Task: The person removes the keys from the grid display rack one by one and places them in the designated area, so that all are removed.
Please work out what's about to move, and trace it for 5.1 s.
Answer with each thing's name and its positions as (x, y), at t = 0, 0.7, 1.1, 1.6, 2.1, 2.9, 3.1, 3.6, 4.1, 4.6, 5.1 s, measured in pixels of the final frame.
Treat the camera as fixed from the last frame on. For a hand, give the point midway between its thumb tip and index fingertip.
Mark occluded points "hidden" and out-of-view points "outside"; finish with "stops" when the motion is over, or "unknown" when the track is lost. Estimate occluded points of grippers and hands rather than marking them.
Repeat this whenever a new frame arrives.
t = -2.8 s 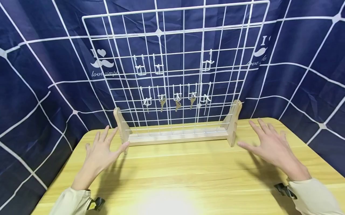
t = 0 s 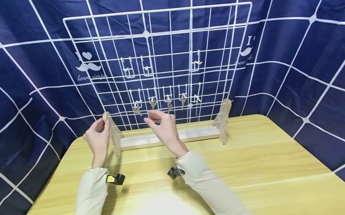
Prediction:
small metal key: (137, 110) (137, 110) (137, 108) (137, 108) (139, 111) (139, 113) (139, 114) (140, 114) (145, 118) (149, 122) (149, 126)
right hand: (150, 116) (141, 110) (139, 109) (141, 109) (144, 109) (145, 111) (145, 111) (146, 112) (152, 116) (155, 120) (156, 124)

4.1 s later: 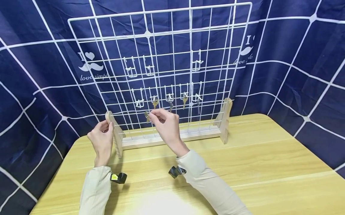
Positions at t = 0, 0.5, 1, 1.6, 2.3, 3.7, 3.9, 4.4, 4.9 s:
small metal key: (147, 116) (151, 121) (151, 125) (153, 130) (155, 139) (157, 152) (157, 153) (156, 155) (156, 156)
right hand: (154, 114) (157, 118) (158, 122) (159, 128) (161, 136) (164, 148) (163, 150) (162, 152) (161, 153)

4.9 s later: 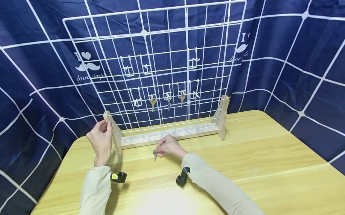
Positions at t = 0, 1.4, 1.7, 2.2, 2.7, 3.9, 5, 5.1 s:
small metal key: (153, 103) (153, 103) (153, 103) (153, 103) (153, 104) (153, 107) (151, 110) (151, 111)
right hand: (160, 151) (162, 149) (160, 140) (159, 113) (158, 106) (158, 104) (157, 108) (158, 109)

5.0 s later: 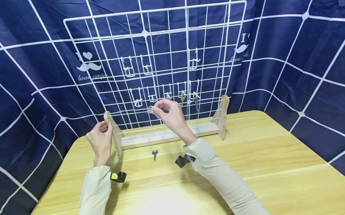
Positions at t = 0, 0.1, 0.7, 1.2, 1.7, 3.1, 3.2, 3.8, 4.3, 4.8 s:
small metal key: (151, 110) (152, 111) (157, 117) (160, 121) (162, 125) (167, 139) (167, 139) (168, 147) (166, 151) (165, 153)
right hand: (158, 108) (158, 109) (164, 115) (167, 119) (169, 124) (172, 138) (172, 139) (172, 144) (170, 149) (168, 151)

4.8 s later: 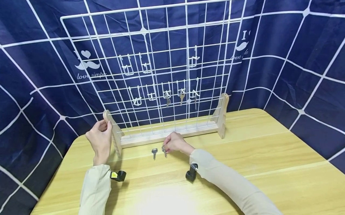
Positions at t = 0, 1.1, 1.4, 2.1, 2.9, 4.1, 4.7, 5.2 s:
right hand: (168, 150) (168, 150) (168, 151) (168, 143) (175, 108) (174, 101) stops

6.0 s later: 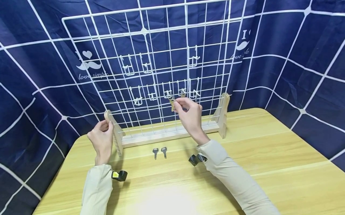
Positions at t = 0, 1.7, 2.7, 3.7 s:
small metal key: (172, 105) (174, 107) (174, 115) (176, 119)
right hand: (179, 102) (183, 105) (182, 114) (184, 118)

